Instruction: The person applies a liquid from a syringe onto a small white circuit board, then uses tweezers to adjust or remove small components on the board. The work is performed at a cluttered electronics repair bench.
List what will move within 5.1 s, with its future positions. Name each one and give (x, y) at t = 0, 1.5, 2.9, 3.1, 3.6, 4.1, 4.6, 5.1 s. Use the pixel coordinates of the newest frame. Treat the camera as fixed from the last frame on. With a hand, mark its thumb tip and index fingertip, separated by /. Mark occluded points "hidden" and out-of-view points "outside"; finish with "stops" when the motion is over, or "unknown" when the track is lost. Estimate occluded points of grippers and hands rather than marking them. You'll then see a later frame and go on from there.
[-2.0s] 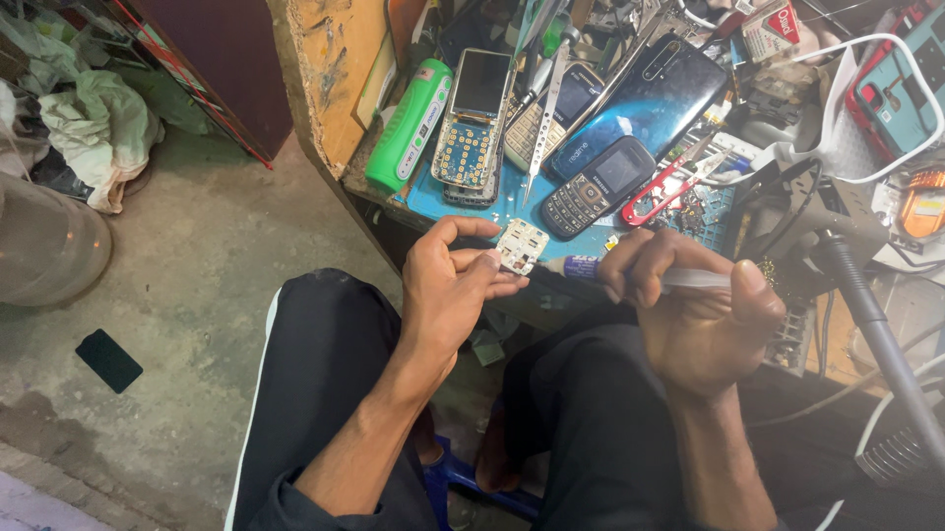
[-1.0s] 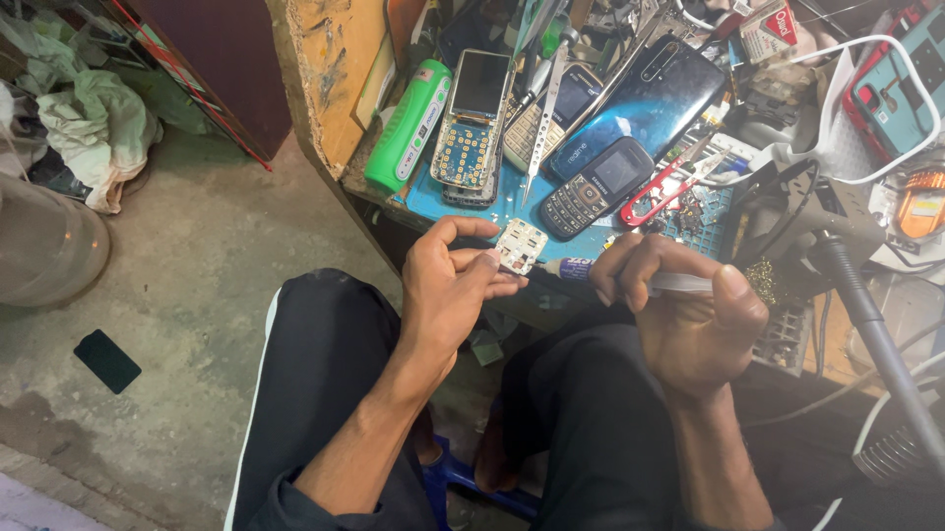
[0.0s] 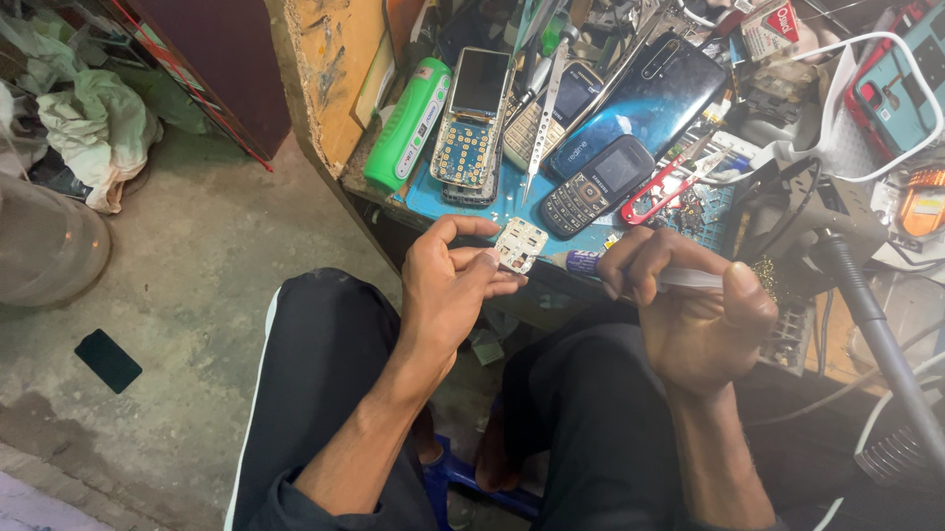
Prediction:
syringe with purple label: (639, 270) (647, 257) (609, 261) (604, 263) (601, 266) (600, 267) (611, 262) (633, 204)
right hand: (754, 273)/(643, 305) (775, 269)/(656, 293) (725, 257)/(619, 294) (718, 257)/(616, 296) (709, 257)/(611, 297) (704, 260)/(605, 300) (725, 269)/(610, 289) (620, 276)/(614, 191)

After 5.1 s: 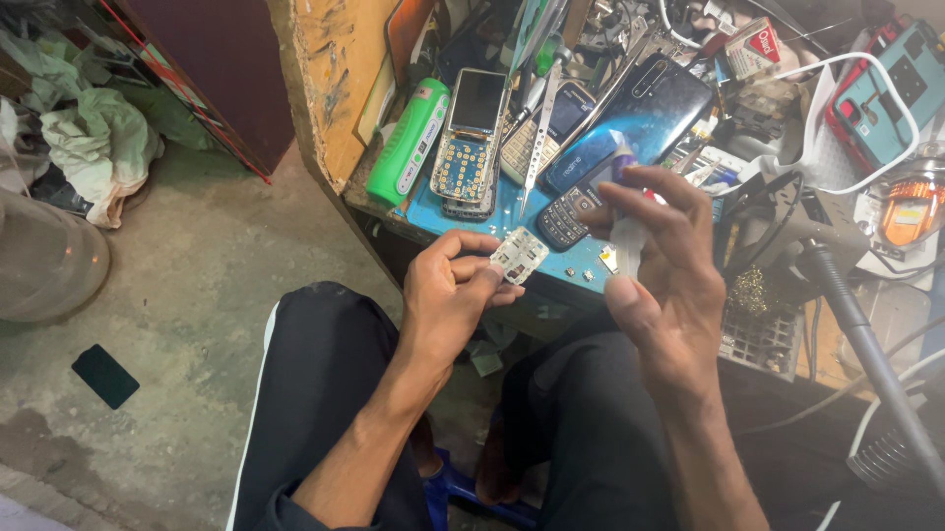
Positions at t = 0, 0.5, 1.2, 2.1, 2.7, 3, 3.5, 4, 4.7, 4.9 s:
small white circuit board: (518, 255) (519, 257) (517, 261) (494, 242) (489, 230) (500, 227) (526, 241) (526, 238) (514, 241) (516, 240)
syringe with purple label: (626, 211) hidden hidden (729, 126) stops
long metal tweezers: (542, 136) (542, 136) (542, 136) (542, 134) (598, 180) (596, 205) (574, 206) (582, 212) (572, 231) (572, 229)
left hand: (495, 265)/(500, 246) (497, 268)/(502, 251) (493, 270)/(499, 258) (467, 258)/(475, 251) (467, 250)/(469, 250) (480, 251)/(481, 249) (502, 258)/(496, 247) (507, 257)/(497, 242) (500, 270)/(489, 262) (504, 269)/(493, 262)
right hand: (614, 279)/(608, 199) (624, 161)/(656, 107) (644, 140)/(680, 99) (541, 144)/(565, 109) (604, 160)/(596, 150) (587, 187)/(573, 190) (559, 208)/(542, 219) (575, 209)/(554, 223) (553, 235)/(546, 254) (551, 239)/(547, 251)

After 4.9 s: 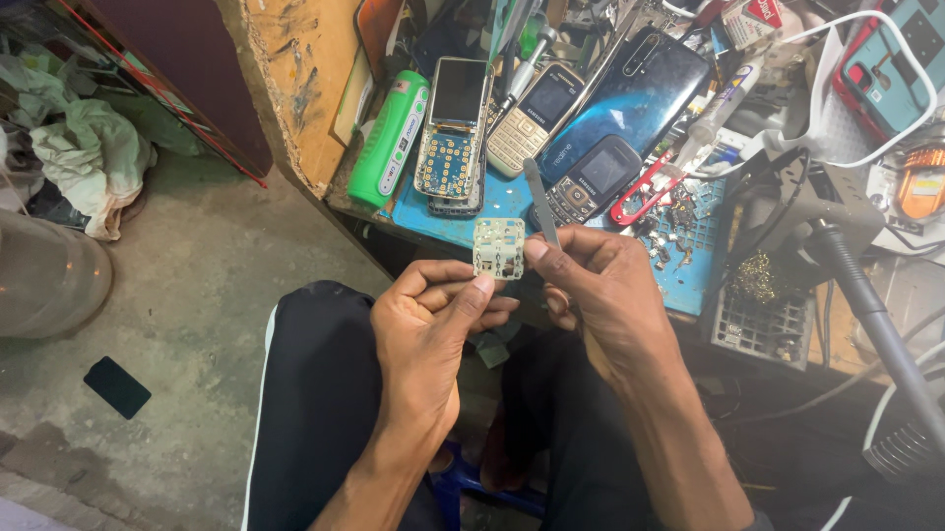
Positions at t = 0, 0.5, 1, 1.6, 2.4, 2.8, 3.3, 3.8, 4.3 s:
small white circuit board: (498, 248) (513, 250) (469, 276) (454, 281) (445, 275) (442, 272) (432, 271) (429, 275) (424, 276)
long metal tweezers: (552, 236) (563, 236) (518, 260) (616, 215) (599, 223) (624, 229) (611, 224) (580, 234) (613, 232)
left hand: (486, 279)/(476, 271) (463, 254)/(502, 252) (438, 263)/(481, 240) (427, 264)/(475, 245) (416, 257)/(463, 237) (415, 255)/(459, 235) (405, 253)/(449, 235) (400, 258)/(443, 238) (396, 261)/(439, 239)
right hand: (533, 246)/(531, 257) (544, 242)/(543, 256) (498, 269)/(503, 274) (607, 212)/(592, 205) (539, 248)/(571, 215) (565, 234)/(598, 220) (547, 218)/(571, 209) (515, 223)/(537, 220) (539, 217)/(561, 201)

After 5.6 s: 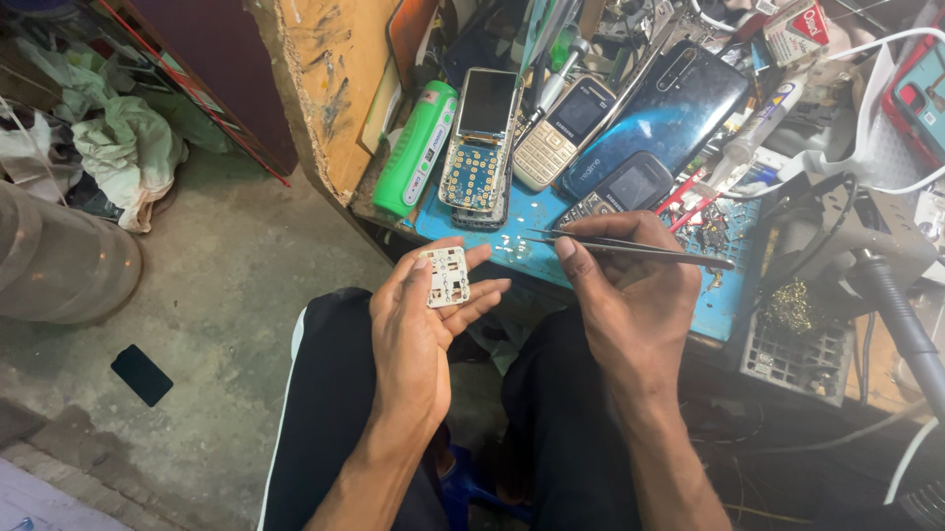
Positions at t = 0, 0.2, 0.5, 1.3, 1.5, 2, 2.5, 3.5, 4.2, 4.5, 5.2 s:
small white circuit board: (446, 276) (450, 275) (454, 276) (457, 276) (457, 276) (461, 277) (469, 279) (496, 285) stops
long metal tweezers: (631, 248) (628, 249) (623, 247) (617, 250) (616, 252) (619, 253) (647, 264) (618, 295) (614, 293) stops
left hand: (418, 256)/(462, 242) (421, 254)/(464, 240) (424, 254)/(468, 240) (428, 255)/(471, 242) (429, 254)/(471, 240) (432, 256)/(475, 240) (445, 254)/(487, 242) (470, 263)/(515, 252) stops
right hand: (560, 240)/(578, 226) (559, 240)/(578, 229) (557, 242)/(573, 231) (557, 242)/(572, 233) (555, 244)/(570, 235) (557, 241)/(574, 235) (576, 256)/(598, 247) (550, 281)/(560, 270) (545, 286)/(556, 272) (546, 283)/(559, 269) (546, 288)/(560, 278)

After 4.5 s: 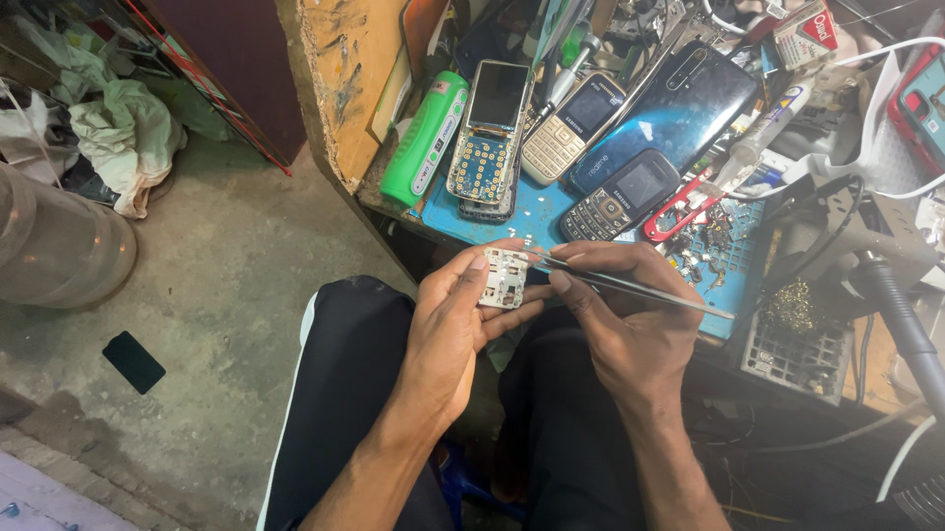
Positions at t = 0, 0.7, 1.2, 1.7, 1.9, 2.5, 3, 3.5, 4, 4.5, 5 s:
left hand: (479, 255)/(523, 246) (478, 253)/(522, 246) (478, 255)/(522, 246) (478, 254)/(522, 246) (478, 254)/(520, 243) (478, 251)/(514, 257) (495, 262)/(511, 261) (494, 258)/(510, 258) (486, 250)/(517, 254) stops
right hand: (557, 276)/(571, 262) (557, 281)/(572, 271) (563, 279)/(580, 265) (558, 278)/(573, 271) (565, 277)/(580, 267) (567, 280)/(588, 266) (562, 286)/(579, 273) (565, 283)/(585, 267) (569, 270)/(592, 259) (562, 268)/(585, 262) (560, 270)/(582, 262)

